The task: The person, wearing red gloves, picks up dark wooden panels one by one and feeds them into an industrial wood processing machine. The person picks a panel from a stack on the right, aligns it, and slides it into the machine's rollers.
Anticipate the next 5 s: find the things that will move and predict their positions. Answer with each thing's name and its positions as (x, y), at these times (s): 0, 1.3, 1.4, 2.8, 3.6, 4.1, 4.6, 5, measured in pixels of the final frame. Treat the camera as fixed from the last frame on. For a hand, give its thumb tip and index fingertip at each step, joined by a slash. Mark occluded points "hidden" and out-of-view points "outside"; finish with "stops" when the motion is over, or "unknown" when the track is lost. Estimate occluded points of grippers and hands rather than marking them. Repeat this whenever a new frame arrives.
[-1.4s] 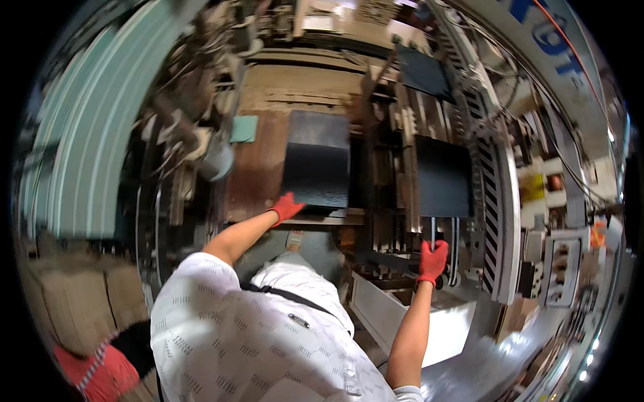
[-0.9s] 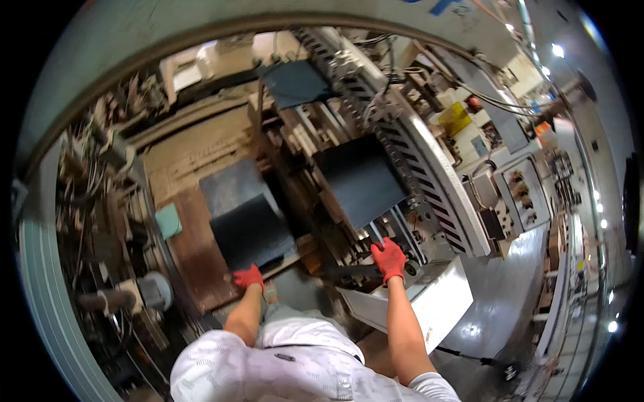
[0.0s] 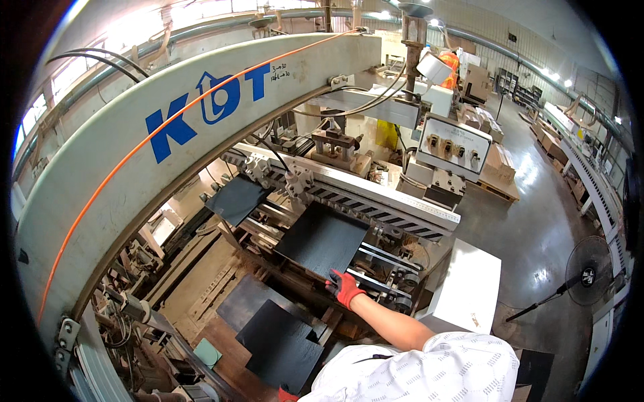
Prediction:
dark square wooden panel: (322, 240) (424, 308) (431, 310) (452, 299) (464, 283) (463, 282) (460, 296) (460, 296)
dark square wooden panel: (282, 347) (312, 268) (315, 264) (320, 241) stops
left hand: (285, 372)/(289, 373) (306, 299)/(300, 294) (313, 297)/(303, 292) (335, 263)/(306, 257) (339, 264)/(310, 257) (337, 264)/(309, 256) (345, 265)/(316, 259) (343, 267)/(315, 259)
right hand: (333, 270)/(332, 272) (440, 357)/(433, 345) (442, 358)/(436, 345) (442, 341)/(464, 328) (466, 318)/(482, 309) (455, 267)/(468, 259) (455, 268)/(467, 261) (469, 260)/(474, 251)

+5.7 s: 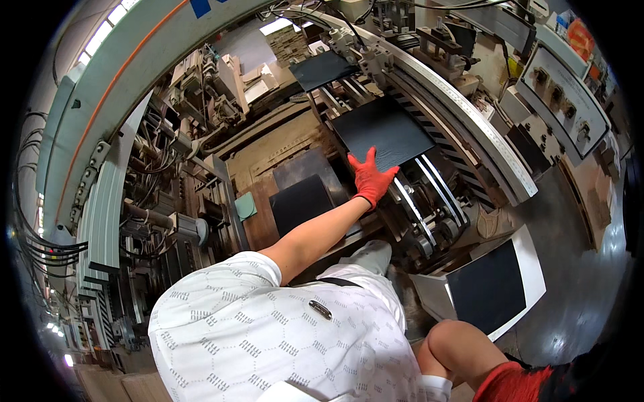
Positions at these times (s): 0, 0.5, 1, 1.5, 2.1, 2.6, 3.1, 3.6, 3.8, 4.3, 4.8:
dark square wooden panel: (382, 134) (383, 132) (383, 133) (383, 132) (383, 135) (384, 153) (392, 199) (399, 210) (402, 216) (409, 232) (454, 278)
left hand: (395, 169)/(370, 147) (396, 168)/(371, 147) (397, 168)/(372, 146) (397, 169)/(371, 146) (377, 159)/(373, 163) (383, 196)/(375, 196) (388, 236)/(394, 249) (386, 251)/(394, 256) (363, 239)/(368, 229) (358, 231)/(362, 231) (395, 265)/(406, 256)

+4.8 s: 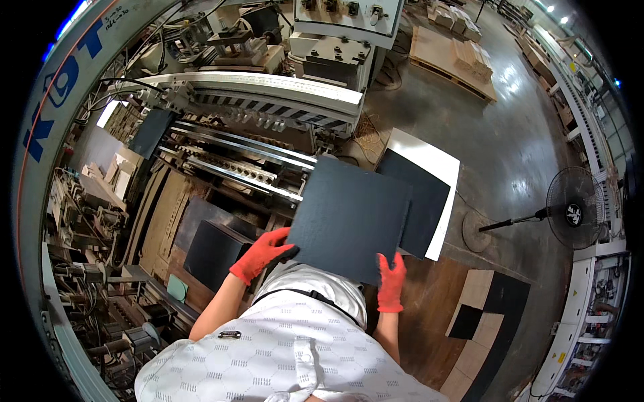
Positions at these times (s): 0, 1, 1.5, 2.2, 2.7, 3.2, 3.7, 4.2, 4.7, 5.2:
dark square wooden panel: (349, 220) (400, 203) (402, 203) (381, 199) stops
dark square wooden panel: (212, 256) (212, 256) (212, 256) (212, 256) (212, 256) (212, 256) (218, 257) (221, 255) (231, 262) (232, 264)
left hand: (296, 248)/(301, 234) (352, 223)/(349, 215) (358, 217)/(354, 212) (293, 259)/(294, 250) (256, 300)/(257, 304) (231, 287)/(228, 294) (232, 281)/(226, 291) (238, 282)/(238, 287) (259, 291)/(261, 292) (251, 283)/(252, 285)
right hand: (379, 255)/(382, 249) (412, 258)/(428, 245) (423, 256)/(433, 253) (367, 213)/(374, 194) (285, 197)/(292, 189) (294, 187)/(303, 184) (290, 189)/(298, 186) (293, 186)/(302, 184) stops

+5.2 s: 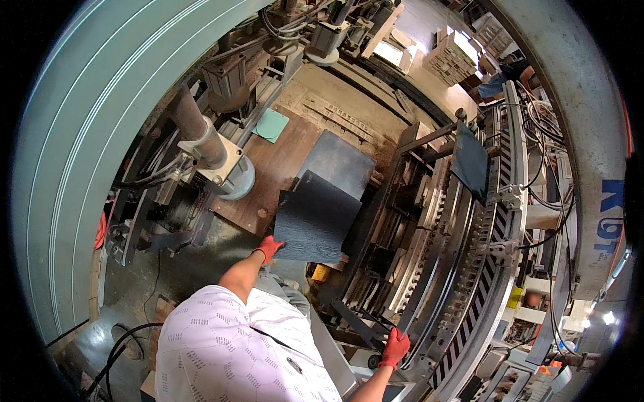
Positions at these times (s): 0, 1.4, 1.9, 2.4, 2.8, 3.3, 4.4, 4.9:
dark square wooden panel: (310, 226) (385, 248) (435, 273) (437, 269) (436, 270) (439, 275) (436, 270) (438, 276)
left hand: (287, 243)/(283, 239) (327, 255)/(346, 253) (412, 277)/(407, 274) (418, 271)/(409, 260) (410, 261)/(412, 262) (419, 263)/(421, 269) (419, 272)/(419, 276) (420, 281)/(416, 273)
right hand: (394, 330)/(395, 335) (390, 327)/(392, 332) (408, 319)/(406, 316) (419, 299)/(413, 303) (416, 298)/(408, 298) (417, 298)/(408, 297) (393, 315)/(394, 315) (381, 341)/(387, 343)

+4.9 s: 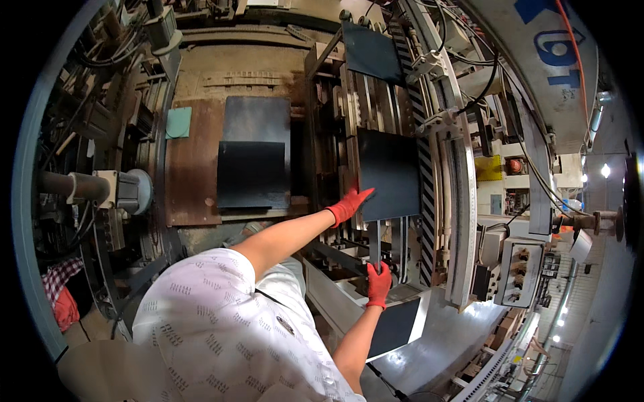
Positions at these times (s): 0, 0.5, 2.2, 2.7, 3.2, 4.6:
dark square wooden panel: (389, 175) (390, 176) (373, 236) (377, 303) (385, 329) (389, 326)
left hand: (371, 188)/(366, 181) (360, 159)/(360, 139) (331, 200)/(340, 189) (358, 263)/(377, 253) (355, 249)/(380, 239) unknown
right hand: (369, 264)/(377, 262) (370, 264)/(376, 265) (339, 277)/(348, 272) (346, 316)/(346, 312) (358, 340)/(354, 341) (375, 341)/(373, 360)

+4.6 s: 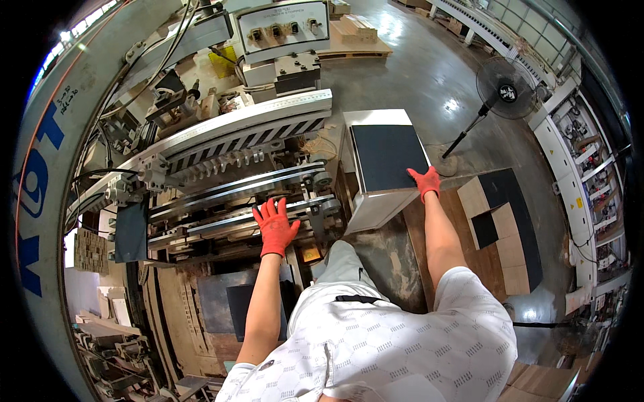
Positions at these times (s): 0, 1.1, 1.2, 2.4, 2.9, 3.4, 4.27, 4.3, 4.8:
dark square wooden panel: (248, 312) (248, 312) (248, 312) (248, 312) (248, 312) (255, 312) (264, 307) (263, 305) (252, 310)
right hand: (409, 170)/(434, 165) (354, 171)/(368, 152) (357, 170)/(369, 153) (250, 303)/(239, 296) (277, 235)/(274, 228) (306, 196)/(310, 189) (323, 191)/(319, 189) (322, 191)/(320, 188) (317, 194)/(319, 192)

